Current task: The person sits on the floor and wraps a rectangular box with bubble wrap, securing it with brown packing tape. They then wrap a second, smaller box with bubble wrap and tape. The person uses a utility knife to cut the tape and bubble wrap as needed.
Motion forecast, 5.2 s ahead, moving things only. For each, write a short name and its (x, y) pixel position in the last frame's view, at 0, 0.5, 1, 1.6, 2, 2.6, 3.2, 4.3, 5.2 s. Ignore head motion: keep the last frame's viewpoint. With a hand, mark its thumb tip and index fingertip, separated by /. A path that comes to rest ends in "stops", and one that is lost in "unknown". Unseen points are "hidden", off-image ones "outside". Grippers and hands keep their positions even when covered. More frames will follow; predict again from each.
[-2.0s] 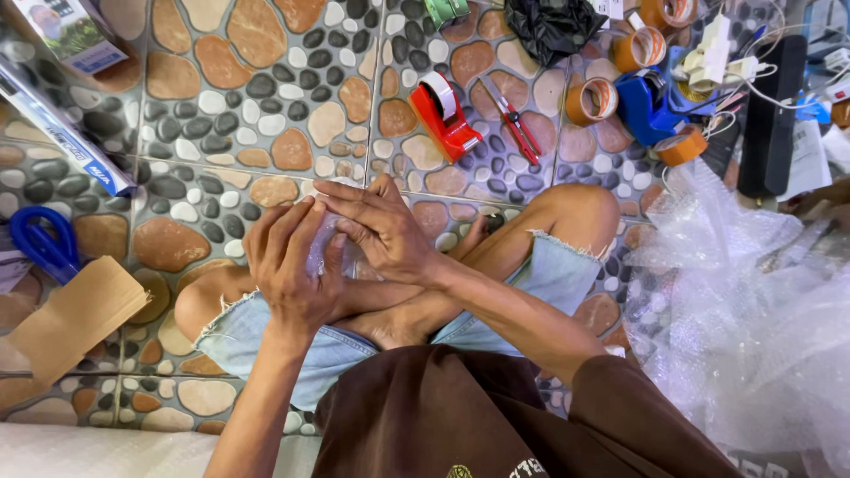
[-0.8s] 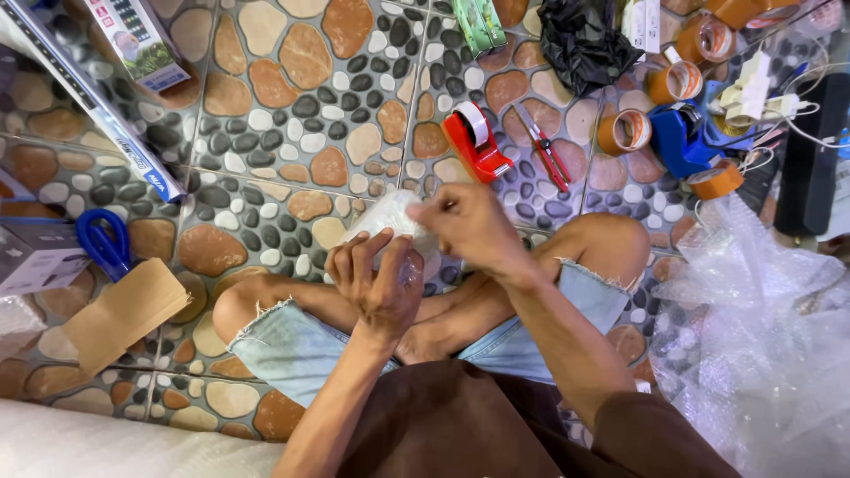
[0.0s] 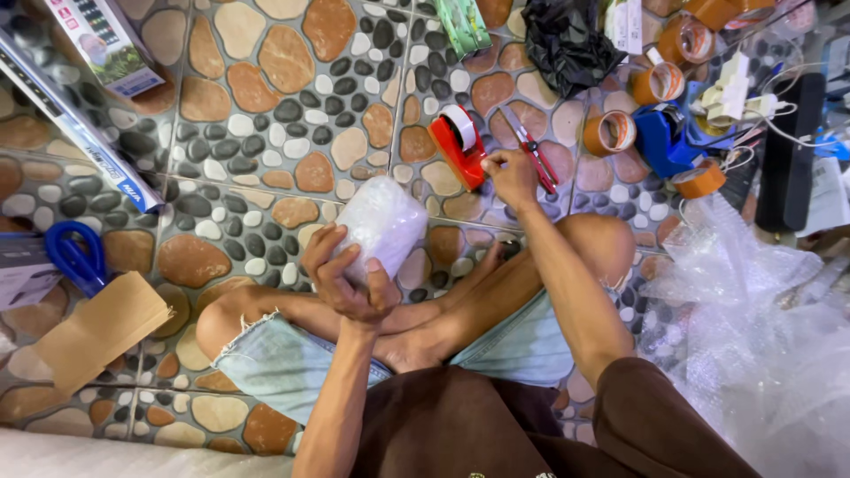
bubble-wrapped rectangular box: (380, 228) (393, 209) (399, 211) (343, 239) (335, 208) (387, 185) stops
red tape dispenser: (460, 149) (460, 149) (460, 149) (472, 151) (416, 98) stops
brown packing tape roll: (608, 133) (608, 133) (608, 133) (608, 133) (613, 132) (452, 221) (456, 292) (432, 287) (417, 291)
left hand: (373, 261)/(357, 250) (388, 233)/(388, 236) (400, 236)/(391, 265) (374, 276)/(291, 248) (278, 230)/(233, 225) (434, 267)/(415, 232) (453, 318)/(444, 318) (430, 314)/(400, 279) (435, 316)/(420, 306)
right hand: (482, 161)/(484, 158) (491, 191)/(501, 192) (404, 230)/(445, 229) (448, 188)/(474, 181) (564, 135)/(614, 117) (453, 260)/(459, 251) (458, 319)/(471, 240) (451, 296)/(438, 275) (436, 302)/(441, 274)

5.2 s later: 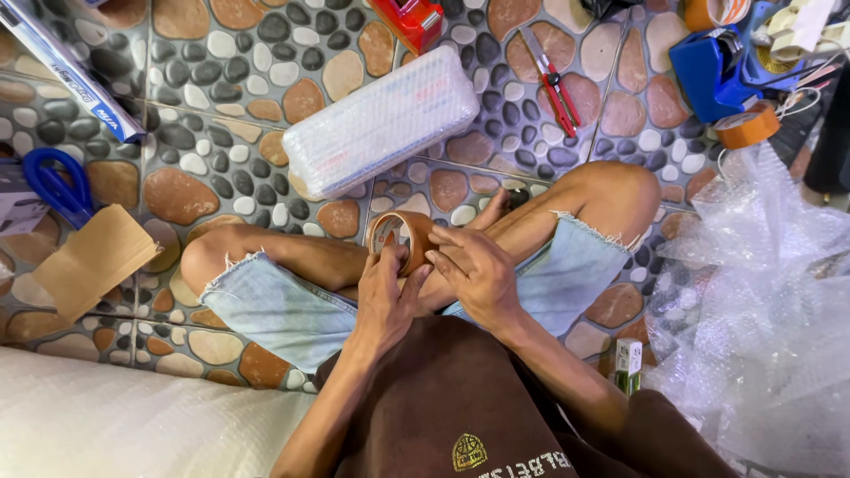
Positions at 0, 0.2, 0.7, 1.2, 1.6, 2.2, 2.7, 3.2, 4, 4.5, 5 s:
brown packing tape roll: (401, 242) (405, 241) (420, 244) (425, 238) (434, 310) (415, 293) (427, 293) (436, 276) (428, 275) (426, 261) (439, 262)
left hand: (425, 268)/(409, 257) (425, 275)/(408, 264) (435, 279)/(431, 270) (412, 288)/(411, 270) (425, 328)/(419, 306) (395, 239)/(387, 261) (441, 261)/(425, 273) (473, 316)/(425, 229) (471, 322)/(416, 236) (469, 306)/(386, 225) (458, 283)/(425, 245)
right hand: (424, 254)/(431, 224) (429, 255)/(447, 205) (419, 275)/(444, 216) (425, 269)/(428, 248) (453, 308)/(436, 298) (439, 303)/(424, 288) (426, 293)/(430, 290) (444, 282)/(456, 280) (450, 283)/(443, 270) (460, 275)/(456, 264) (453, 265)/(453, 260)

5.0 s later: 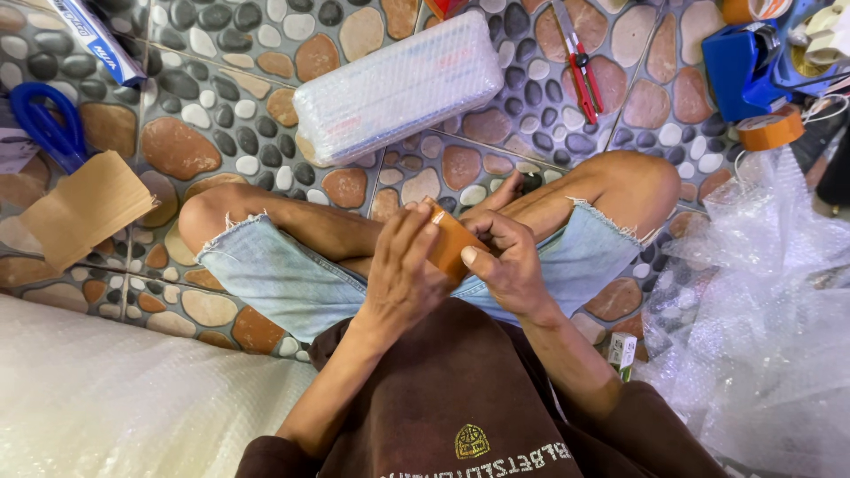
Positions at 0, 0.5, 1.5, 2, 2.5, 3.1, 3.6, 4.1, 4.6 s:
brown packing tape roll: (449, 243) (447, 236) (445, 233) (446, 237) (661, 77) stops
brown packing tape roll: hidden hidden hidden hidden hidden hidden (487, 123) (420, 208) (424, 233)
left hand: (464, 266)/(435, 224) (469, 257)/(432, 221) (449, 245)/(441, 225) (468, 267)/(445, 224) (482, 137)/(457, 65) (475, 119)/(452, 59) (460, 116)/(475, 92) (439, 230)/(431, 207) (400, 216)/(404, 198)
right hand: (461, 248)/(461, 243) (462, 248)/(465, 248) (468, 244)/(454, 233) (461, 234)/(461, 232) (667, 64)/(671, 70) unknown

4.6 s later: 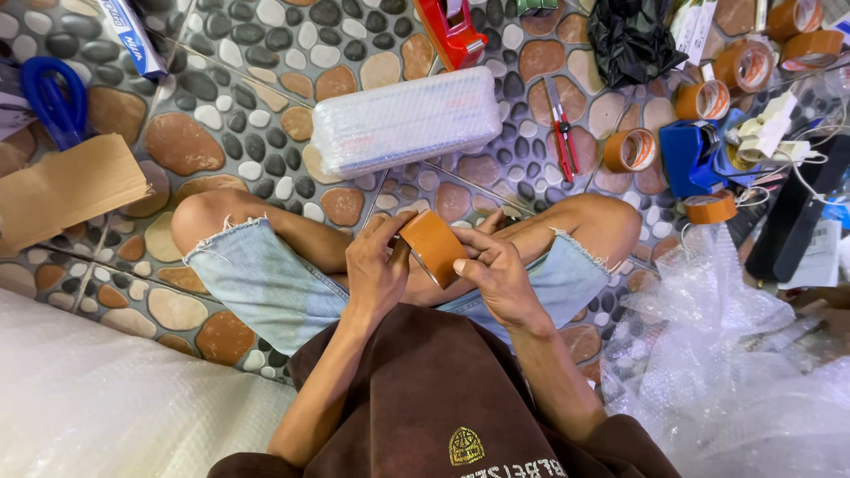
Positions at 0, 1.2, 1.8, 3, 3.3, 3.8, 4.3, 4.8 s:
bubble-wrapped rectangular box: (406, 122) (406, 122) (406, 122) (406, 122) (406, 122) (406, 122) (406, 122) (402, 155)
brown packing tape roll: (433, 248) (444, 225) (433, 225) (433, 223) (434, 226) (414, 221) (289, 162) (259, 174)
left hand: (410, 231)/(419, 214) (458, 259)/(446, 245) (457, 261)/(445, 254) (457, 262)/(445, 255) (460, 264)/(448, 257) (440, 253)/(434, 247) (321, 176)/(303, 155) (299, 147)/(295, 151)
right hand: (450, 262)/(442, 226) (462, 239)/(500, 189) (464, 240)/(503, 188) (464, 240)/(499, 206) (474, 233)/(508, 209) (457, 242)/(459, 222) (509, 115)/(512, 119) (498, 130)/(501, 116)

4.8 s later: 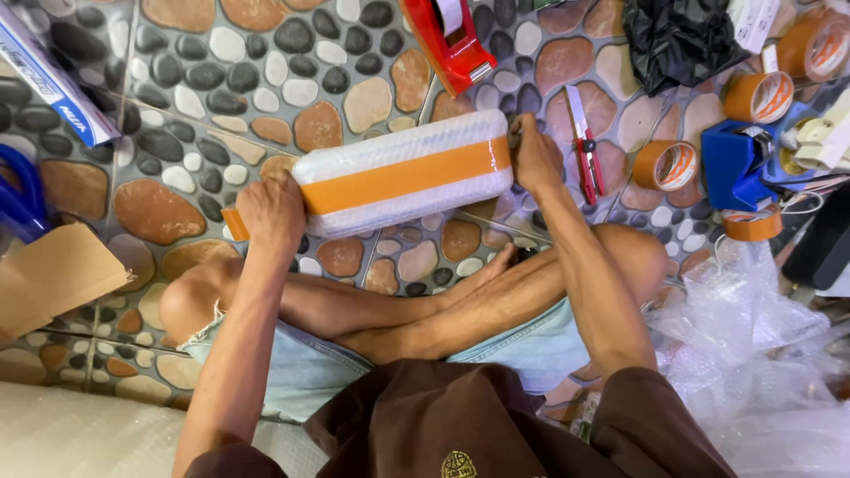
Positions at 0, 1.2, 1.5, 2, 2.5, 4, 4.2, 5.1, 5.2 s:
bubble-wrapped rectangular box: (402, 175) (443, 171) (460, 165) (442, 172) (456, 183) (438, 191) stops
brown packing tape roll: (246, 219) (563, 121) (392, 201) (301, 231) (302, 223) (350, 269) (384, 279) (268, 211) (265, 202)
red utility knife: (584, 146) (584, 146) (584, 146) (584, 146) (578, 146) (382, 253) stops
left hand: (285, 183)/(282, 183) (597, 132)/(574, 114) (446, 209)/(436, 184) (330, 221)/(321, 219) (344, 219)/(319, 208) (356, 287)/(337, 248) (392, 311)/(385, 267) (304, 175)/(300, 182) (299, 173)/(296, 175)
right hand: (512, 144)/(516, 128) (543, 164)/(560, 144) (548, 168)/(556, 145) (569, 151)/(567, 139) (563, 198)/(570, 167) (481, 232)/(510, 197) (389, 284)/(399, 276) (529, 171)/(547, 150) (541, 144)/(542, 146)

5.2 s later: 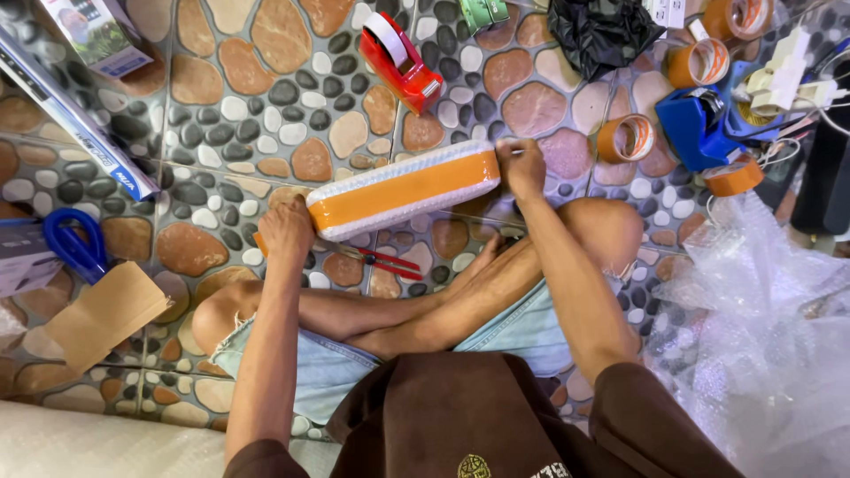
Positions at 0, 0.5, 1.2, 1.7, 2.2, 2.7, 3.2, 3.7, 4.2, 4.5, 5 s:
bubble-wrapped rectangular box: (404, 191) (379, 191) (481, 177) (465, 174) (445, 176) (445, 176) (445, 176) (381, 160) (356, 169) (356, 169) (354, 175)
brown packing tape roll: (274, 236) (287, 270) (561, 132) (342, 227) (330, 227) (331, 224) (313, 219) (272, 218) (373, 226) (296, 224) (338, 217)
red utility knife: (371, 258) (371, 258) (371, 258) (371, 258) (371, 258) (362, 310) (167, 331) stops
left hand: (299, 208)/(298, 211) (315, 225)/(308, 199) (596, 138)/(581, 99) (377, 226)/(368, 200) (372, 217)/(333, 217) (349, 223)/(341, 207) (310, 206)/(304, 204) (277, 210)/(259, 214) (379, 239)/(371, 214) (324, 216)/(316, 192) (354, 206)/(342, 200)
right hand: (498, 148)/(502, 151) (442, 168)/(438, 176) (542, 186)/(546, 131) (533, 174)/(536, 128) (531, 184)/(535, 174) (410, 310)/(410, 288) (402, 244)/(401, 219) (434, 191)/(452, 151) (380, 209)/(386, 207) (440, 128)/(444, 135) (381, 152)/(390, 148)

